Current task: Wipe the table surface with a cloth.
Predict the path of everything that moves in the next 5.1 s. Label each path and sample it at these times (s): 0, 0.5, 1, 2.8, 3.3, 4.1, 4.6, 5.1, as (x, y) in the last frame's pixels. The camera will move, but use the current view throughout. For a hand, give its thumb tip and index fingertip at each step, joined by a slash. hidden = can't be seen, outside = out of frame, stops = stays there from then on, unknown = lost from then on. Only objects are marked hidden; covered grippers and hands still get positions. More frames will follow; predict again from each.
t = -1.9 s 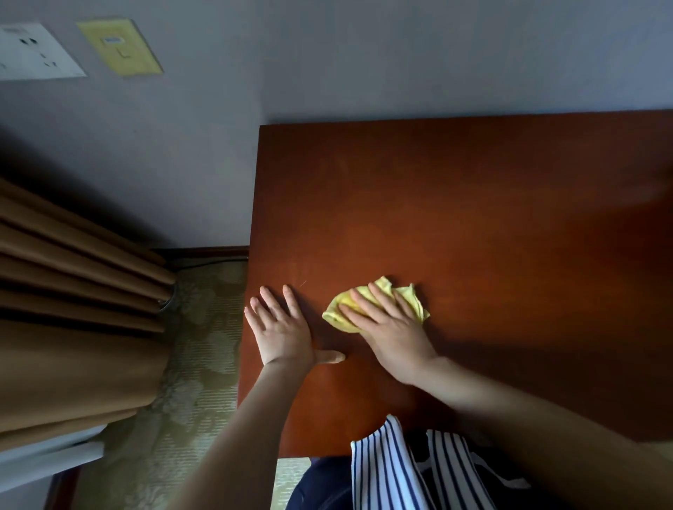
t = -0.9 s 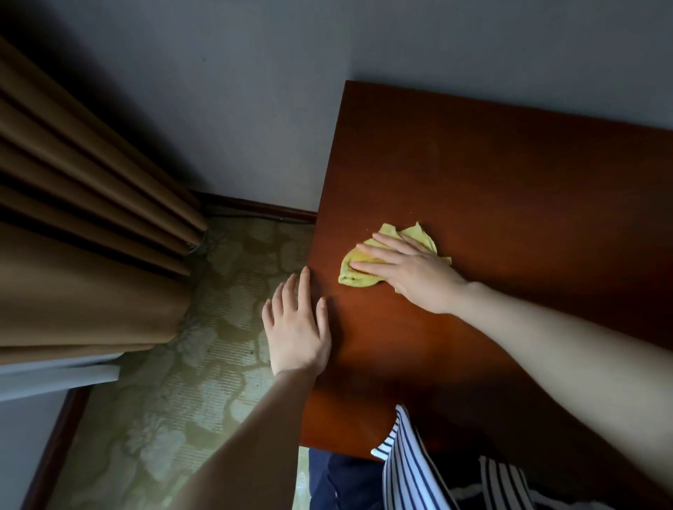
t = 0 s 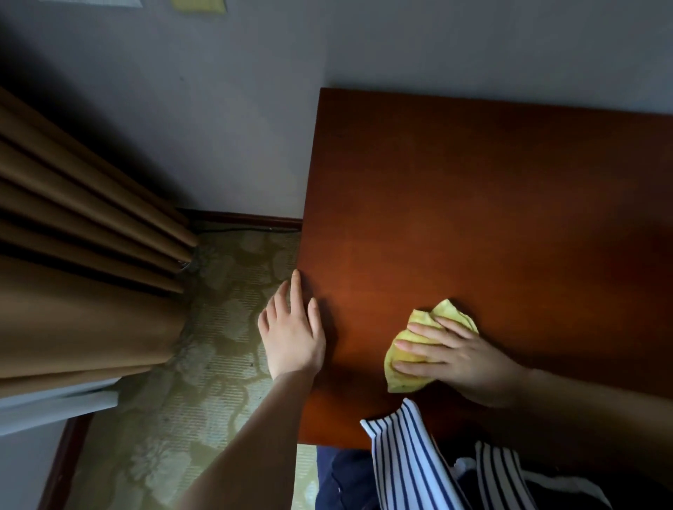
yellow cloth: (427, 343) (386, 265) (351, 197) (334, 230) (372, 197) (428, 149) (381, 94) (360, 140)
left hand: (310, 299)/(294, 274) (316, 298)/(299, 276) (313, 296)/(298, 276) (311, 295)/(296, 272) (320, 300)/(295, 279) (356, 191)/(330, 170) (347, 198)/(314, 175) (348, 199)/(315, 176)

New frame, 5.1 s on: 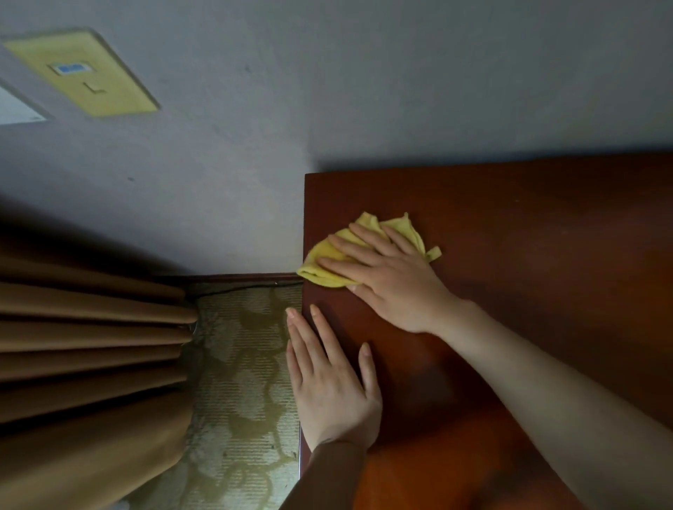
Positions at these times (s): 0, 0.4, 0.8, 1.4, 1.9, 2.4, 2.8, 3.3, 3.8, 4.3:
yellow cloth: (364, 250) (459, 325) (374, 246) (338, 203) (469, 339) (455, 188) (456, 215) (524, 401) (624, 292) (550, 197)
left hand: (359, 344)/(308, 311) (359, 343)/(309, 310) (363, 344)/(315, 311) (360, 341)/(315, 310) (359, 342)/(311, 309) (359, 344)/(313, 310) (361, 343)/(314, 309) (374, 347)/(328, 301) (514, 387)/(442, 272) (513, 397)/(450, 271)
right hand: (351, 282)/(325, 260) (432, 357)/(407, 316) (356, 275)/(331, 250) (313, 223)/(289, 202) (442, 363)/(419, 323) (434, 201)/(418, 169) (432, 232)/(416, 195) (509, 437)/(471, 390) (595, 308)/(575, 260) (514, 210)/(502, 172)

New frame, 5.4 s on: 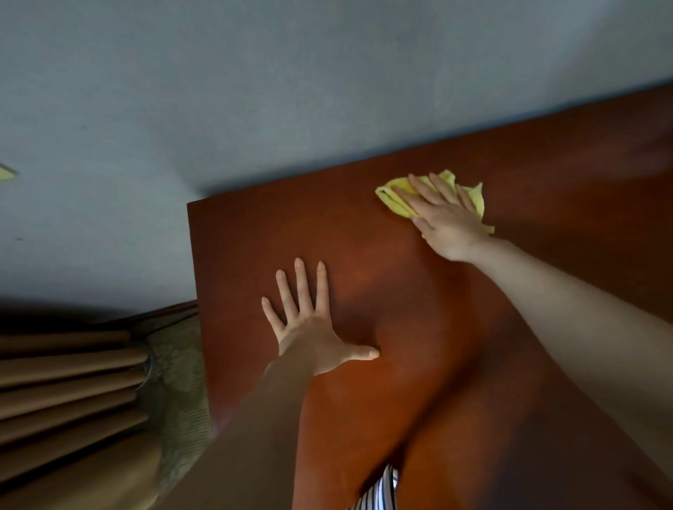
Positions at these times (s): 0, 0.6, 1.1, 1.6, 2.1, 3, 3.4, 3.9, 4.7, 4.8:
yellow cloth: (433, 199) (286, 198) (429, 232) (442, 339) (423, 257) (392, 265) (483, 316) (515, 196) (442, 251) (460, 275)
left hand: (381, 356)/(318, 262) (377, 352)/(317, 263) (379, 355)/(317, 261) (379, 355)/(318, 261) (380, 356)/(318, 262) (370, 333)/(315, 260) (321, 279)/(300, 259) (379, 246)/(352, 224) (383, 242)/(351, 213) (382, 243)/(351, 214)
right hand: (414, 212)/(396, 181) (263, 220)/(248, 193) (405, 243)/(397, 215) (424, 377)/(402, 350) (415, 284)/(387, 265) (373, 295)/(353, 267) (475, 344)/(442, 321) (499, 214)/(477, 189) (421, 283)/(407, 263) (445, 308)/(422, 282)

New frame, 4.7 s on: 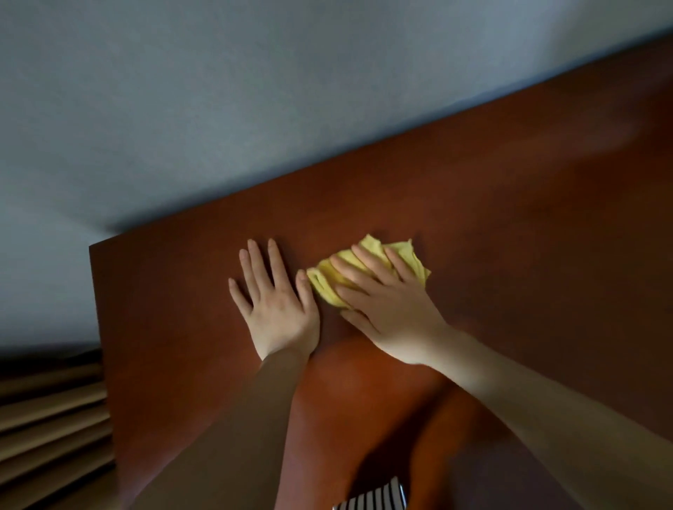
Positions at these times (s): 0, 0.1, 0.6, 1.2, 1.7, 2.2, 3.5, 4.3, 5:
yellow cloth: (368, 271) (388, 297) (472, 196) (461, 158) (415, 296) (486, 295) (448, 328) (488, 308) outside
left hand: (297, 271)/(265, 241) (295, 273)/(265, 241) (298, 272)/(270, 241) (299, 271)/(273, 241) (298, 270)/(272, 240) (299, 270)/(274, 240) (318, 285)/(295, 249) (347, 482)/(291, 416) outside
right hand: (345, 311)/(334, 288) (372, 336)/(350, 308) (445, 219)/(433, 186) (425, 164)/(424, 137) (391, 326)/(369, 298) (481, 326)/(443, 302) (441, 368)/(414, 348) (453, 313)/(451, 273) outside

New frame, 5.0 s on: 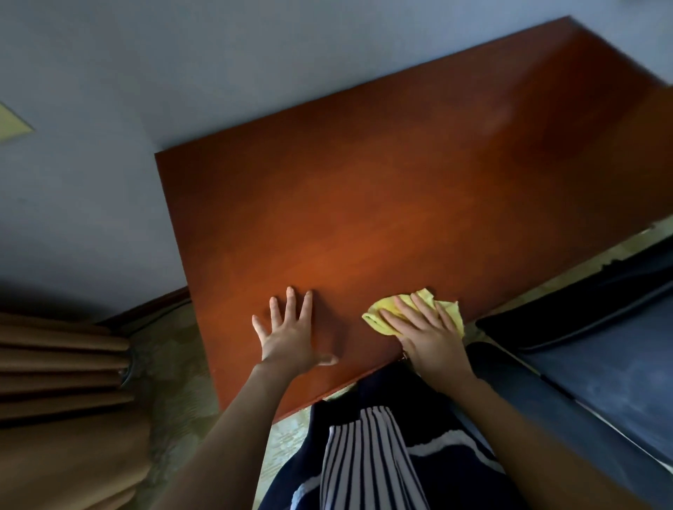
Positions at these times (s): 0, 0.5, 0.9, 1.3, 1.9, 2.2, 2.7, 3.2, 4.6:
yellow cloth: (414, 314) (488, 257) (399, 265) (405, 312) (469, 253) (399, 262) (379, 324) (349, 201) (294, 393)
left hand: (338, 358)/(306, 287) (335, 366)/(309, 289) (331, 369)/(310, 287) (328, 370)/(308, 287) (326, 370)/(308, 288) (328, 368)/(310, 288) (313, 345)/(270, 291) (303, 349)/(228, 317) (226, 438)/(194, 391)
right hand: (401, 330)/(385, 314) (469, 256)/(464, 234) (381, 275)/(365, 251) (408, 327)/(372, 322) (456, 257)/(439, 234) (391, 275)/(362, 249) (399, 337)/(358, 352) (353, 213)/(326, 214) (287, 431)/(257, 416)

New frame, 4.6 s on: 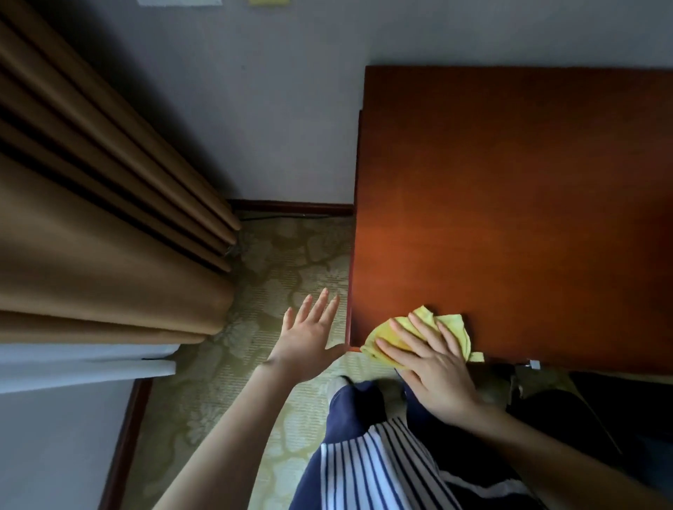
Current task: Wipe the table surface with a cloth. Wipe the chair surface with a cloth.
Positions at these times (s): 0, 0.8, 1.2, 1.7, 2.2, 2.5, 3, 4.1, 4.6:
yellow cloth: (419, 338) (388, 184) (399, 145) (384, 270) (364, 434) outside hidden outside outside
left hand: (351, 340)/(335, 290) (358, 237)/(347, 198) (344, 207)/(345, 174) (362, 241)/(395, 217) (357, 445)/(395, 420) outside unknown
right hand: (399, 365)/(377, 338) (369, 195)/(354, 176) (368, 150)/(379, 126) (352, 253)/(377, 243) (349, 440)/(384, 426) outside unknown

